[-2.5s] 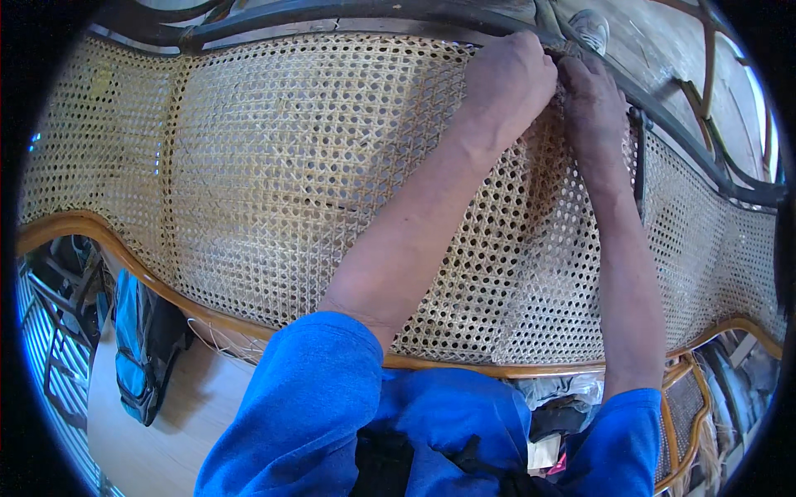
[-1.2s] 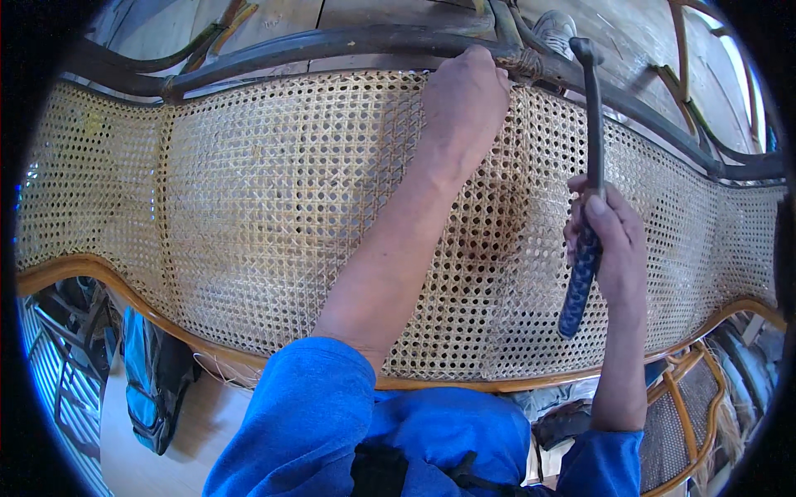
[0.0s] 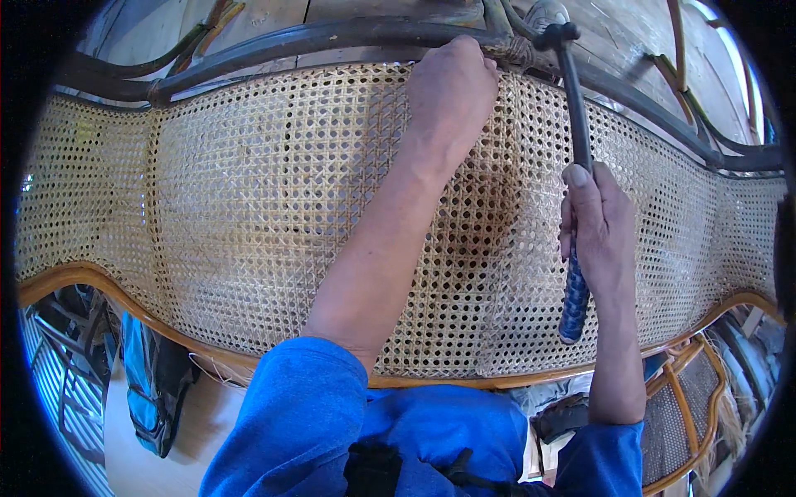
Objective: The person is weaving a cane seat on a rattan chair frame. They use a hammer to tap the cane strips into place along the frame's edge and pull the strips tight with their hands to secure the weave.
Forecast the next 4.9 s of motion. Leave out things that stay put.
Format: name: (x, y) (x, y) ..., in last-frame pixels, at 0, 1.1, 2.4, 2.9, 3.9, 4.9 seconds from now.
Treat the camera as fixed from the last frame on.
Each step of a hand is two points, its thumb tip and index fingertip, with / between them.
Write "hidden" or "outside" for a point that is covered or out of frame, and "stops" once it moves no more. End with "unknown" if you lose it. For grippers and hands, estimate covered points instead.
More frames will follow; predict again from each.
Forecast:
hammer with blue grip: (582, 189) (620, 131) (608, 170) stops
small nails: hidden (540, 75) hidden (515, 64) hidden hidden
left hand: (490, 62)/(473, 60) (462, 14)/(554, 59) (481, 61)/(464, 64) (510, 62)/(497, 57) (472, 62)/(458, 64) (490, 66)/(476, 73)
right hand: (575, 162)/(571, 200) (602, 121)/(609, 104) (521, 70)/(524, 61) (535, 61)/(535, 57) (525, 77)/(521, 69) (512, 71)/(513, 59)

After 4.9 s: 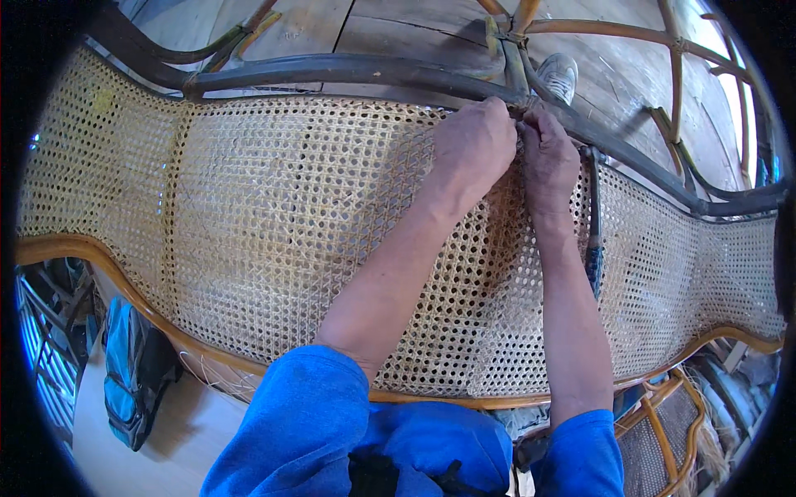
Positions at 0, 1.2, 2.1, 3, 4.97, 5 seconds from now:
hammer with blue grip: (595, 230) (595, 230) (579, 253) (554, 227) hidden hidden
left hand: (507, 119)/(493, 123) (499, 123)/(487, 126) (495, 116)/(487, 114) (494, 119)/(488, 114) (545, 119)/(551, 121) (547, 121)/(552, 124)
right hand: (524, 125)/(527, 114) (527, 137)/(516, 119) (577, 236)/(563, 239) (537, 218)/(543, 228) (568, 125)/(564, 118) (570, 122)/(566, 118)

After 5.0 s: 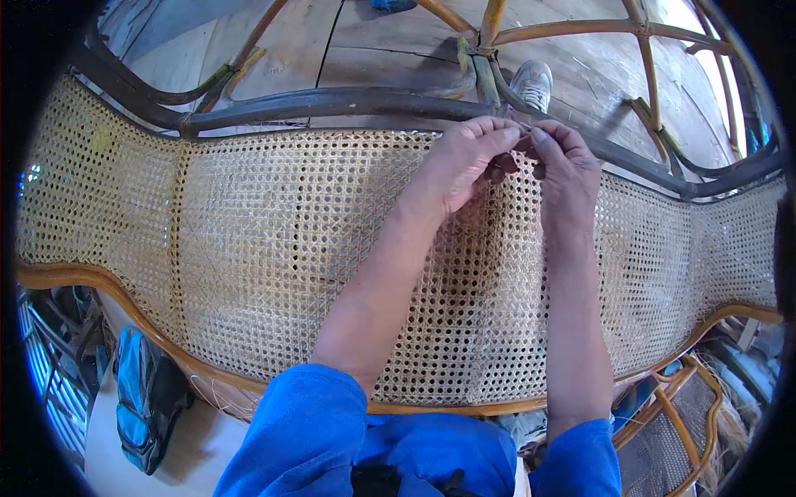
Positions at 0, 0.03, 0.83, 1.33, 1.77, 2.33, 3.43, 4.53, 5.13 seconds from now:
small nails: (524, 130) (524, 130) (509, 115) hidden hidden hidden hidden hidden hidden
left hand: (511, 128)/(519, 130) (514, 130)/(521, 132) (507, 107)/(512, 123) (463, 126)/(456, 124) (468, 128)/(462, 128) (471, 127)/(467, 126) stops
right hand: (535, 131)/(531, 125) (537, 128)/(533, 124) (521, 116)/(519, 108) (502, 128)/(501, 119) (496, 134)/(495, 124) (496, 138)/(494, 128) stops

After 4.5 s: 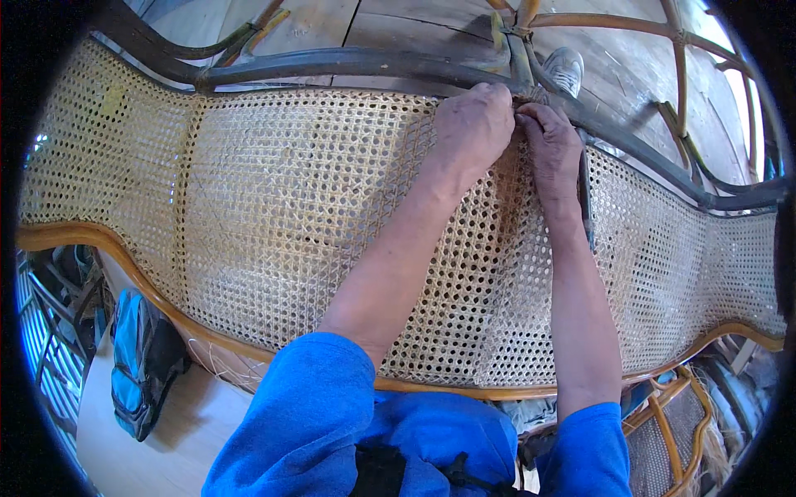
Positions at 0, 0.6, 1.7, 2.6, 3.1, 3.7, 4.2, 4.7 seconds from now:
hammer with blue grip: (587, 217) (587, 217) (587, 217) (587, 217) (587, 217) (596, 238) (565, 205) (566, 203)
left hand: (506, 105)/(499, 105) (505, 104)/(501, 102) (505, 106)/(497, 103) (505, 108)/(499, 105) (502, 109)/(498, 106) (488, 100)/(489, 93) (497, 109)/(495, 103) (497, 109)/(496, 102)
right hand: (522, 117)/(522, 109) (525, 117)/(521, 110) (522, 116)/(520, 108) (524, 122)/(516, 106) (521, 124)/(511, 105) (587, 224)/(588, 214) (554, 204)/(564, 213) (559, 190)/(559, 212)

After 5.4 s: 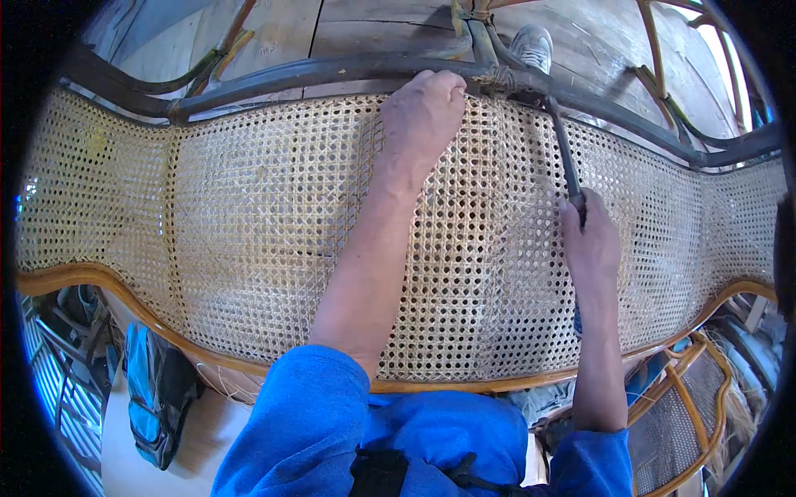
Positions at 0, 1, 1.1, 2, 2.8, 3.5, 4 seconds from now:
hammer with blue grip: (577, 209) (577, 227) stops
long thin cane strip: hidden hidden hidden hidden hidden (240, 386) (275, 393)
left hand: (458, 88)/(455, 84) (577, 376)/(594, 353) (573, 394)/(591, 374) (549, 401)/(551, 394) (252, 300)/(258, 277) (286, 366)/(282, 357) (299, 379)/(305, 379)
right hand: (565, 202)/(576, 202) (551, 371)/(564, 363) (550, 385)/(557, 381) (562, 399)/(562, 395) (578, 387)/(587, 383) (578, 306)/(576, 281) (404, 357)/(400, 347)

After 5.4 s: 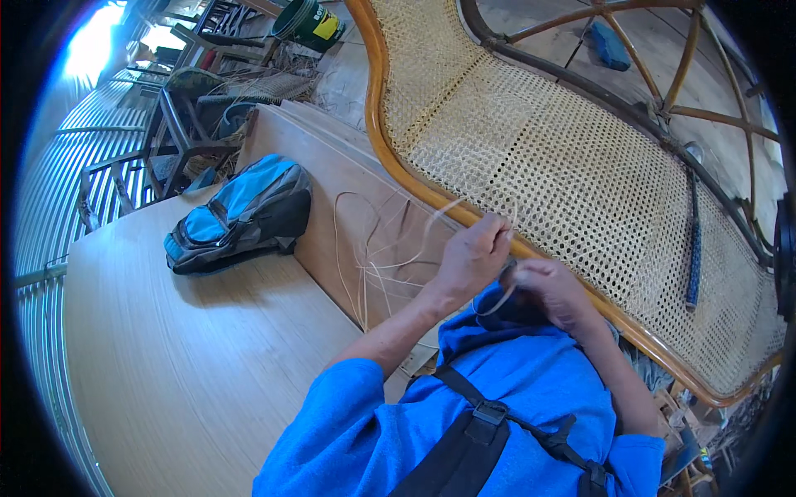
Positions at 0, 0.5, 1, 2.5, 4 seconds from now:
long thin cane strip: (479, 205) (473, 273) (674, 252) (622, 228) (414, 134)
small knife: (516, 278) (685, 257) (665, 251) hidden (604, 280)
left hand: (506, 236)/(503, 231) (394, 289)/(390, 285) (632, 258)/(623, 235) (442, 184)/(438, 183) (342, 94)/(351, 90)
right hand: (516, 272)/(509, 281) (703, 241)/(698, 235) (680, 242)/(679, 238) unknown

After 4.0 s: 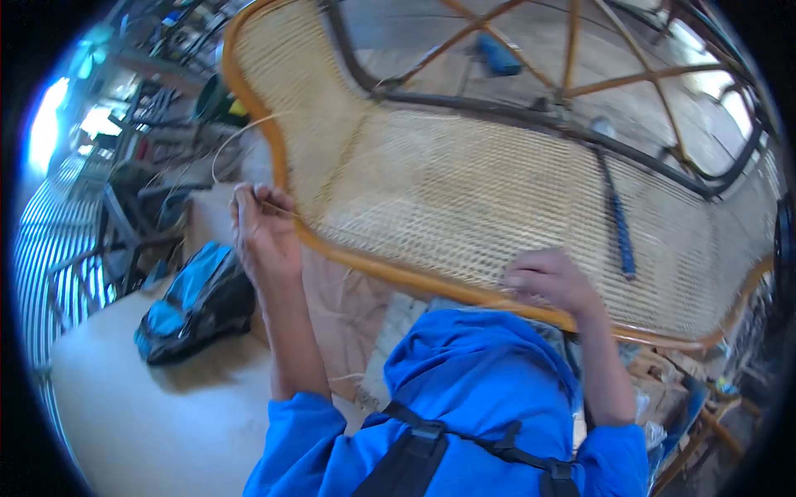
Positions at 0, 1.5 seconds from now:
long thin cane strip: (298, 217) (453, 252)
small knife: (512, 291) (647, 278)
left hand: (240, 195)/(247, 189) (274, 225)/(274, 225)
right hand: (506, 279)/(512, 291) (659, 279)/(666, 286)

